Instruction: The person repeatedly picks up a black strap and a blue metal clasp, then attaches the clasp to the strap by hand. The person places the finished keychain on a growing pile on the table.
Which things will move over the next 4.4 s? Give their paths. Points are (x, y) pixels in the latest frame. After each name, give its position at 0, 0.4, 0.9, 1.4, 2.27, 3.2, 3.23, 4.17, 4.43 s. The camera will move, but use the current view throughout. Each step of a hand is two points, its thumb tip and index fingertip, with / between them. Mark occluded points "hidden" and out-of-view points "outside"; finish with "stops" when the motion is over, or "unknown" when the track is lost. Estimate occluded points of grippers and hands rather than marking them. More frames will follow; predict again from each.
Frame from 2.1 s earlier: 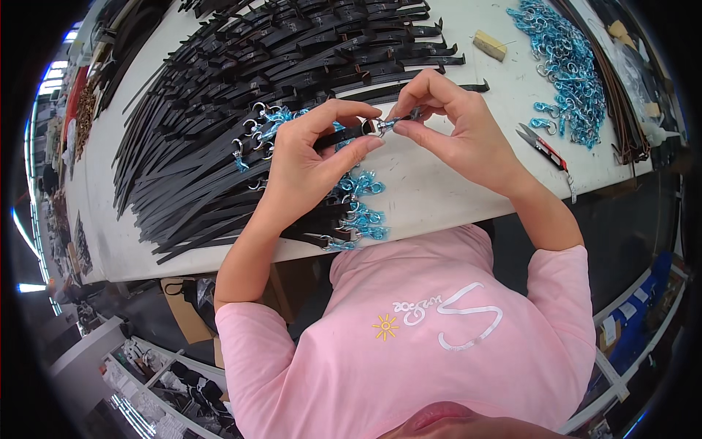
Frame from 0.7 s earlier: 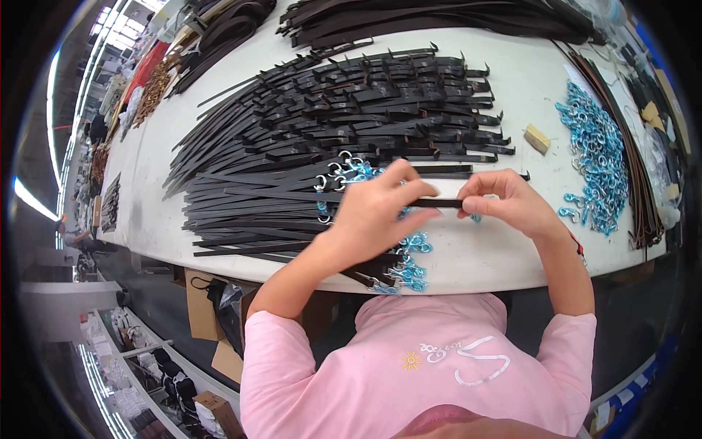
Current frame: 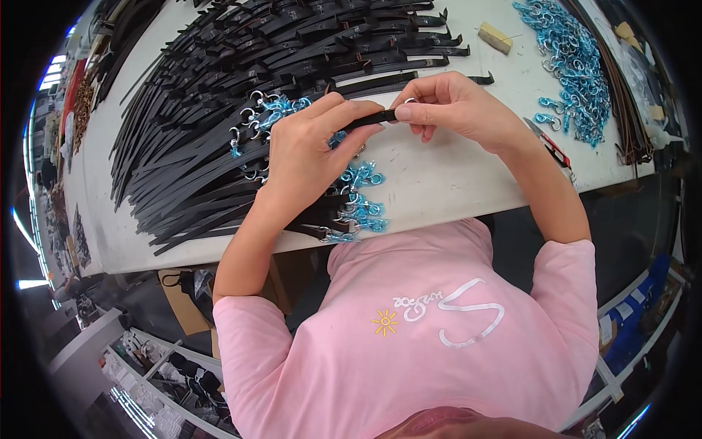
left hand: (373, 130)/(375, 107) (376, 131)/(371, 109) (377, 127)/(370, 108) (376, 127)/(369, 107) (378, 129)/(369, 120) (384, 133)/(385, 128) (385, 129)/(387, 130) (391, 114)/(387, 123) (385, 116)/(391, 122)
right hand: (399, 115)/(394, 120) (392, 115)/(396, 121) (394, 113)/(397, 120) (391, 114)/(397, 120) (397, 113)/(396, 123) (402, 124)/(406, 127) (402, 125)/(406, 128) (403, 112)/(406, 119) (407, 114)/(405, 117)

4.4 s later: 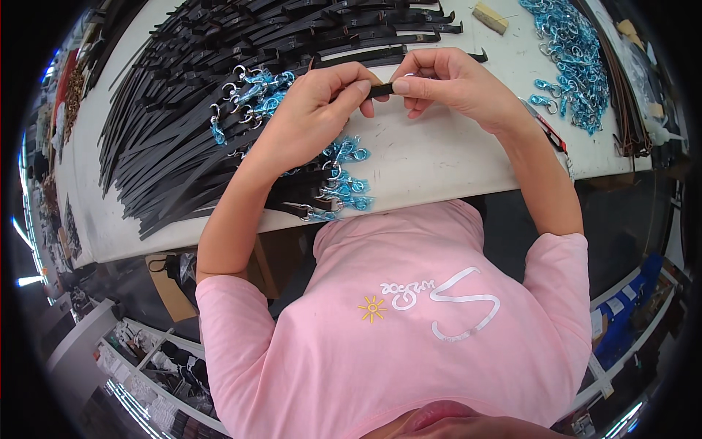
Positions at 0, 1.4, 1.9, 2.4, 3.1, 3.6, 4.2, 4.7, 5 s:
blue metal clasp with ring: (411, 77) (415, 77) (420, 76) (421, 81) hidden hidden (412, 97) (415, 96) (410, 88)
left hand: (371, 89)/(378, 96) (378, 101)/(371, 88) (369, 103)/(363, 89) (370, 106)/(364, 92) (374, 102)/(367, 90) (373, 107)/(365, 93) (361, 106)/(357, 103) (359, 111)/(361, 102) (366, 109)/(363, 93)
right hand: (395, 87)/(393, 92) (397, 85)/(393, 90) (398, 84)/(395, 89) (394, 88)/(395, 93) (380, 91)/(392, 103) (373, 85)/(394, 99) (402, 103)/(390, 90) stops

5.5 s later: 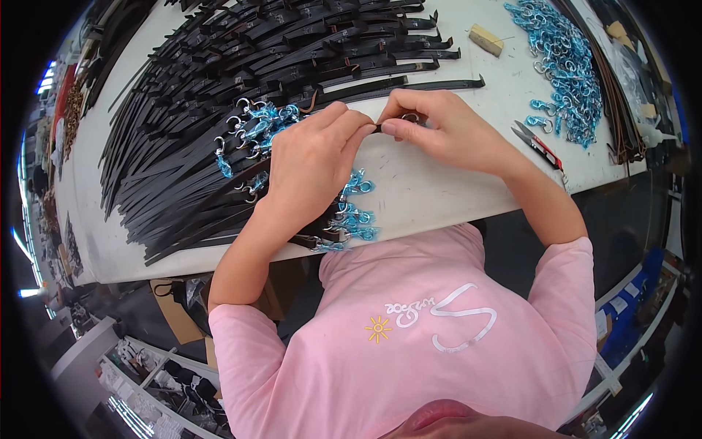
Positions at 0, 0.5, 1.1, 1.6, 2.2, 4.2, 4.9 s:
black leather strap: (261, 178) (265, 167) (262, 168) (263, 164) (263, 169) (230, 181) (235, 180)
blue metal clasp with ring: (415, 119) (418, 144) (418, 139) (418, 135) (424, 137) hidden hidden
left hand: (365, 131)/(362, 127) (361, 121)/(358, 122) (369, 137)/(362, 123) (368, 132)/(365, 117) (369, 136)/(363, 122) (347, 148)/(348, 145) (352, 138)/(348, 142)
right hand: (389, 130)/(391, 127) (382, 124)/(384, 132) (376, 127)/(380, 129) (393, 117)/(391, 126) (395, 122)/(393, 131) (357, 134)/(368, 146) (353, 133)/(365, 148)

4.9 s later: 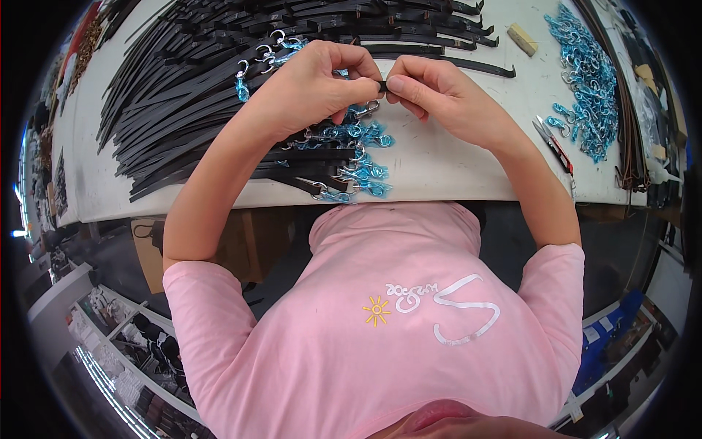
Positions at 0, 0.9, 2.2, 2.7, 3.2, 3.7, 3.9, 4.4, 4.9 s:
black leather strap: (252, 106) (257, 107) (254, 108) (255, 107) (256, 106) (253, 106) (254, 106) (253, 115) (250, 141)
left hand: (386, 88)/(378, 93) (384, 81)/(376, 92) (387, 84)/(377, 96) (388, 93)/(377, 98) (386, 85)/(378, 96) (383, 88)/(377, 97) (388, 93)/(379, 98) (386, 101)/(382, 96) (372, 121)/(369, 105)
right hand: (388, 84)/(394, 104) (392, 82)/(396, 103) (391, 86)/(396, 104) (392, 86)/(396, 105) (393, 84)/(395, 102) (393, 84)/(396, 103) (396, 82)/(399, 101) (394, 81)/(398, 102) (386, 116)/(395, 118)

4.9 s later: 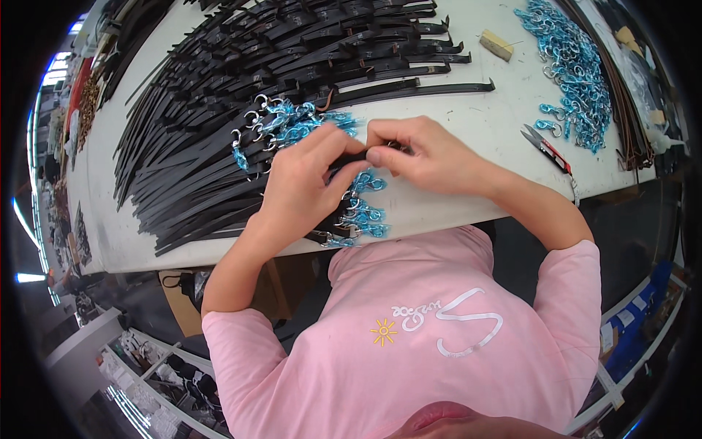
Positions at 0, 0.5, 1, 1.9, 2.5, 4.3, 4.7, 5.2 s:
black leather strap: (258, 198) (256, 177) (235, 186) hidden hidden hidden hidden hidden
blue metal clasp with ring: hidden (383, 135) (358, 155) stops
black leather strap: (378, 95) (378, 95) (374, 101) (261, 126) (179, 159) (252, 156) (264, 156) (258, 153)
blue metal clasp with ring: hidden hidden hidden hidden (485, 41) (381, 114) (389, 105) (397, 103)
left hand: (362, 167)/(356, 153) (277, 151)/(270, 156) (179, 132)/(172, 133) unknown
right hand: (374, 160)/(384, 160) (379, 140)/(370, 143) (493, 84)/(488, 68) (604, 25)/(597, 5) (490, 46)/(485, 38) (385, 101)/(373, 98) (394, 91)/(387, 100) (403, 110)/(398, 99)

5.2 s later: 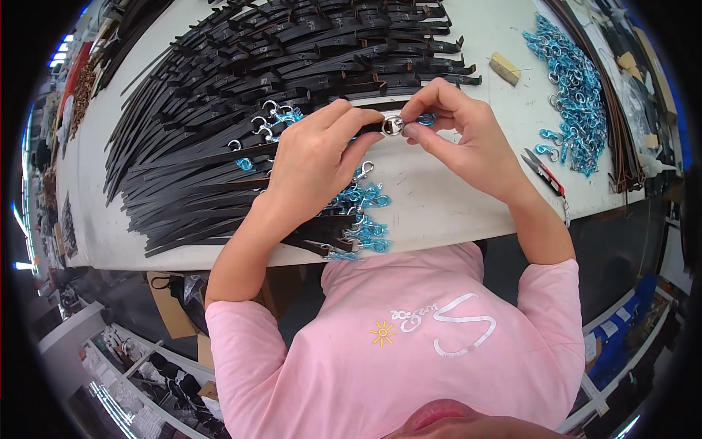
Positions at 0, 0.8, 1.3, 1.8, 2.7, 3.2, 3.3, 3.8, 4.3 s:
black leather strap: (263, 164) (265, 157) (247, 179) (249, 139) (212, 159) (214, 155) stops
blue metal clasp with ring: (408, 123) (401, 134) (400, 160) (406, 153) (320, 141) (329, 135) (328, 136) (332, 138) (329, 132)
left hand: (373, 139)/(376, 119) (382, 153)/(390, 118) (377, 191)/(391, 163) (393, 424)/(337, 401) (265, 210)/(261, 189) (286, 217)/(276, 193) (286, 216)/(279, 193) (245, 209)/(249, 195) (246, 194)/(249, 183)
right hand: (413, 131)/(408, 118) (408, 120)/(406, 118) (398, 156)/(378, 148) (401, 153)/(395, 150) (315, 141)/(309, 132) (325, 137)/(317, 132) (324, 138)/(316, 132) (326, 143)/(314, 139) (322, 136)/(314, 131)

